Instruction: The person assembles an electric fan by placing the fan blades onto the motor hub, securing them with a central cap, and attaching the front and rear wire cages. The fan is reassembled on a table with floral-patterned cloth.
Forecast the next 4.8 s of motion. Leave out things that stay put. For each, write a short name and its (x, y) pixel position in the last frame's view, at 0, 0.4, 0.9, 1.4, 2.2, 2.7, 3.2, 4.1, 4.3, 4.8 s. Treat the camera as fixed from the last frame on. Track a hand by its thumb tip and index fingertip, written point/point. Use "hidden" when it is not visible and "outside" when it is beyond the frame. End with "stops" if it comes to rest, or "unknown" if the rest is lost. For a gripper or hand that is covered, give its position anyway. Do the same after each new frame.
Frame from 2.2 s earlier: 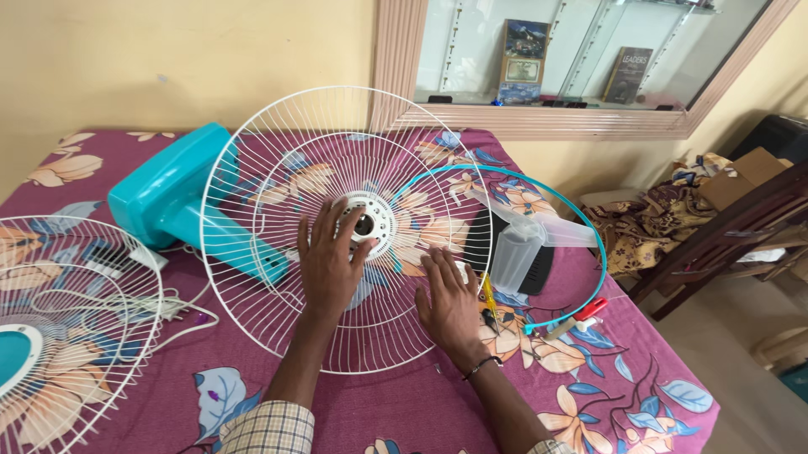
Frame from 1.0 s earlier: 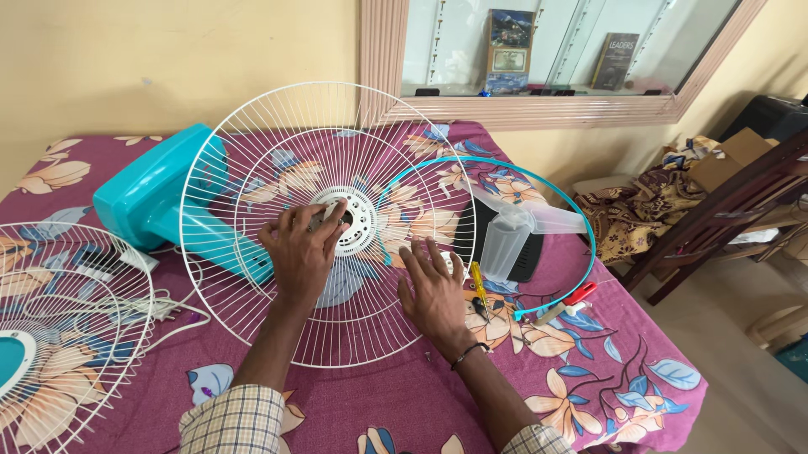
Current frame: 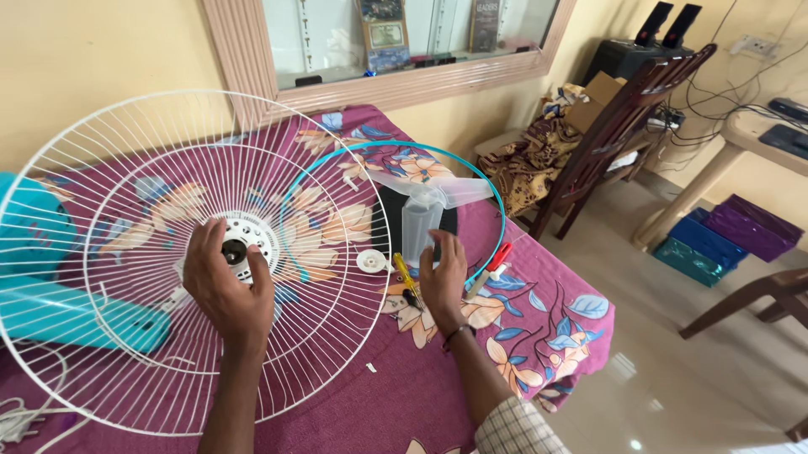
translucent three-blade fan propeller: (428, 198) (427, 198) (429, 198) (445, 174) (313, 167) (197, 240) (209, 258) (240, 257) (239, 254) (269, 240)
left hand: (251, 246)/(217, 222) (253, 248)/(227, 225) (253, 251)/(224, 229) (254, 245)/(229, 220) (210, 241)/(159, 218) (157, 266)/(35, 276) (191, 279)/(156, 252) (156, 291)/(120, 282) (168, 295)/(156, 287) (227, 269)/(214, 258)
right hand: (429, 248)/(432, 233) (422, 251)/(441, 234) (428, 253)/(435, 240) (455, 247)/(455, 232) (387, 263)/(379, 241) (312, 316)/(298, 293) (302, 298)/(300, 257) (268, 287)/(263, 287) (267, 285)/(260, 287) (295, 269)/(283, 268)

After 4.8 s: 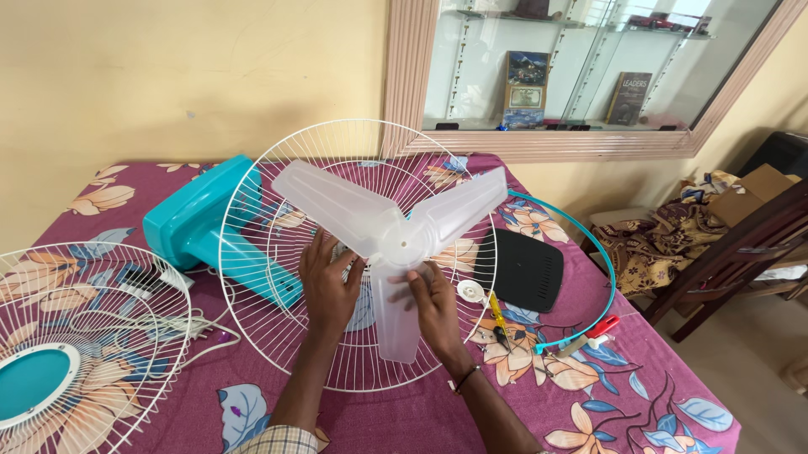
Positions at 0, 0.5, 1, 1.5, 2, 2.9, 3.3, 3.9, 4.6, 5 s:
translucent three-blade fan propeller: (401, 243) (378, 249) (372, 253) (372, 253) (372, 255) (380, 254) stops
left hand: (364, 258)/(357, 247) (353, 268)/(351, 259) (354, 281)/(355, 269) (362, 284)/(356, 268) (318, 271)/(317, 271) (381, 247)/(368, 216) (380, 245)/(364, 226) (364, 244)/(365, 218) (376, 247)/(370, 228) (379, 247)/(373, 227)
right hand: (416, 273)/(405, 270) (394, 278)/(384, 278) (389, 279)/(381, 276) (388, 280)/(383, 273) (391, 278)/(387, 287) (391, 283)/(389, 294) (391, 284)/(388, 293) (394, 281)/(390, 293) (394, 280)/(396, 296) (392, 285)/(402, 268)

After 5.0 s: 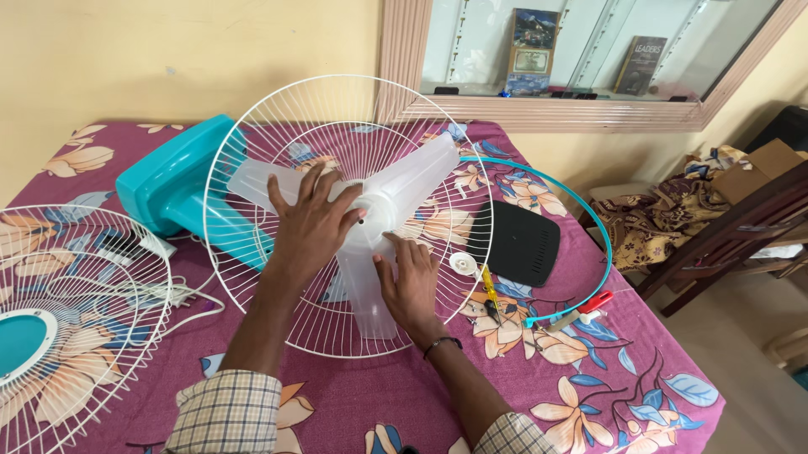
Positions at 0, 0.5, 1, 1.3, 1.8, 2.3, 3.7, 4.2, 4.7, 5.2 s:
left hand: (363, 215)/(358, 193) (349, 210)/(302, 171) (355, 222)/(263, 209) (364, 218)/(269, 189) (359, 217)/(263, 185) (351, 215)/(298, 175) (350, 226)/(281, 202) (351, 227)/(297, 195) (352, 226)/(269, 197) (326, 233)/(331, 230)
right hand: (377, 255)/(388, 237) (381, 257)/(390, 256) (382, 251)/(391, 257) (381, 254)/(394, 258) (404, 242)/(413, 240) (373, 240)/(401, 195) (364, 250)/(387, 259) (365, 258)/(401, 240) (380, 254)/(388, 265) (391, 239)/(392, 237)

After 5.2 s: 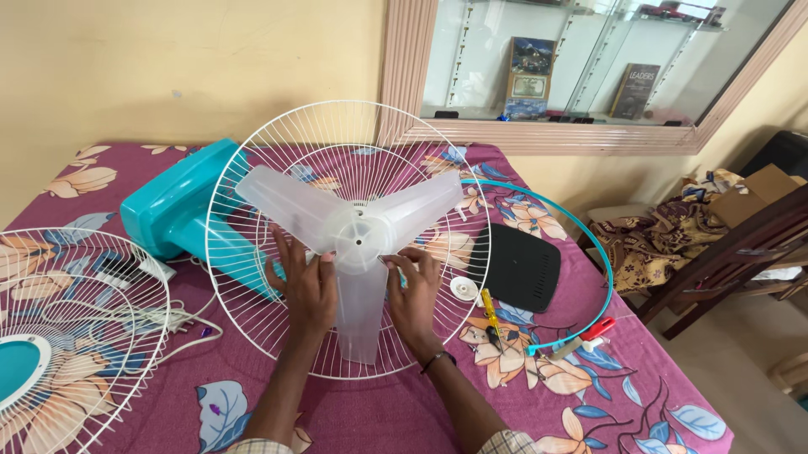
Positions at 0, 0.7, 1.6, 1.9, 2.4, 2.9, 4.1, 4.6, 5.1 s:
translucent three-blade fan propeller: (360, 240) (374, 236) (374, 235) (376, 230) (373, 227) (372, 226) (370, 226) (370, 225) (347, 222)
left hand: (326, 258)/(331, 254) (352, 257)/(346, 243) (363, 247)/(357, 224) (362, 244)/(349, 235) (355, 244)/(353, 235) (345, 258)/(350, 238) (368, 234)/(347, 241) (366, 231)/(353, 230) (341, 221)/(331, 219)
right hand: (392, 264)/(393, 262) (407, 246)/(408, 236) (394, 253)/(427, 235) (383, 264)/(409, 233) (382, 257)/(400, 227) (379, 259)/(395, 225) (366, 267)/(393, 228) (358, 278)/(389, 234) (360, 275)/(364, 243)

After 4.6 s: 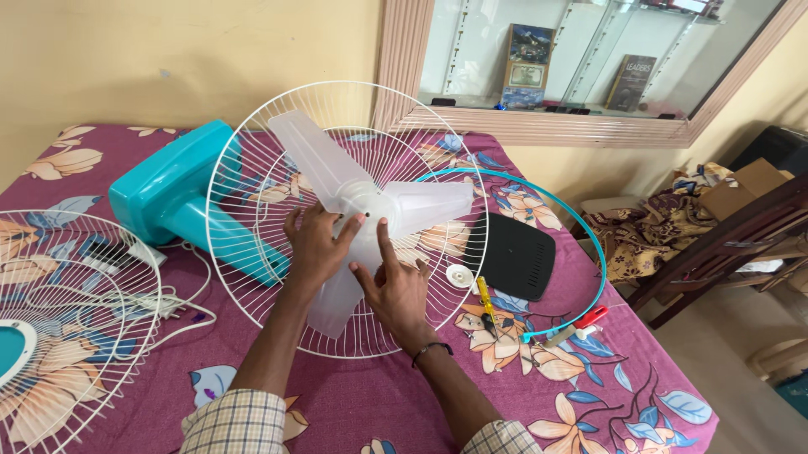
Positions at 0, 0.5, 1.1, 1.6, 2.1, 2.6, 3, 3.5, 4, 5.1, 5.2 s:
translucent three-blade fan propeller: (367, 213) (345, 210) (353, 213) (355, 217) (363, 215) (351, 218) stops
round white blade cap: (460, 276) (460, 276) (460, 276) (460, 276) (460, 276) (460, 276) (460, 276) (460, 276) (460, 276) (493, 266) (504, 268)
left hand: (364, 219)/(351, 218) (339, 209)/(328, 206) (350, 212)/(324, 213) (351, 220)/(320, 194) (368, 223)/(360, 213) (354, 229)/(347, 217) (362, 254)/(346, 226) (385, 272)/(383, 253) (393, 277)/(398, 265) (379, 272)/(378, 255) (372, 271)/(370, 253)
right hand: (356, 266)/(387, 223) (357, 263)/(361, 232) (379, 268)/(378, 264) (381, 276)/(381, 239) (384, 277)/(385, 241) (389, 292)/(390, 259) (402, 292)/(402, 265) (425, 285)/(421, 270) (500, 288)/(495, 279) (499, 272)/(500, 272) (510, 272)/(509, 274)

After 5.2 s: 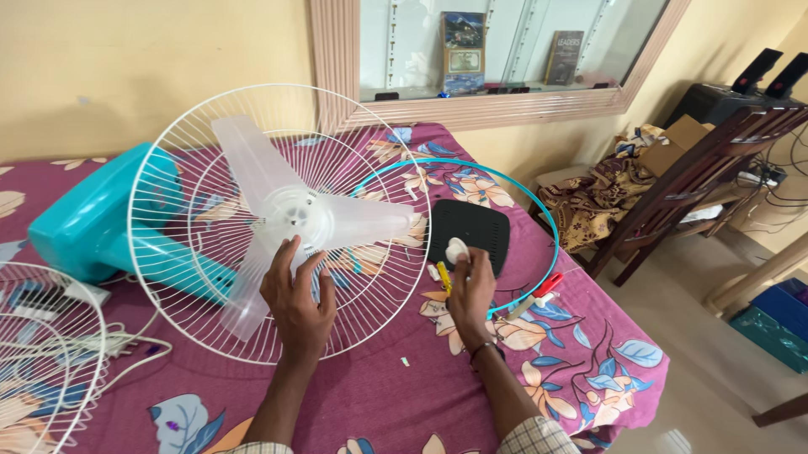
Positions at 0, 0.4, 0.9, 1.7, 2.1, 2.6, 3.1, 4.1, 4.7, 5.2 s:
round white blade cap: (457, 251) (444, 258) (323, 248) (301, 243) (319, 249) (337, 250) (342, 250) (355, 244) (354, 239) (312, 218)
left hand: (326, 272)/(321, 254) (294, 268)/(290, 251) (291, 267)/(289, 247) (287, 254)/(285, 243) (307, 259)/(305, 248) (308, 261)/(310, 251) (289, 235)/(278, 218) (307, 238)/(270, 208) (299, 237)/(255, 209) (307, 237)/(249, 204)
right hand: (464, 254)/(464, 256) (456, 263)/(451, 259) (336, 242)/(329, 238) (333, 248)/(330, 231) (322, 267)/(320, 245) (339, 265)/(342, 243) (341, 263)/(350, 241) (370, 251)/(354, 237) (361, 243)/(355, 233) (316, 232)/(322, 207)

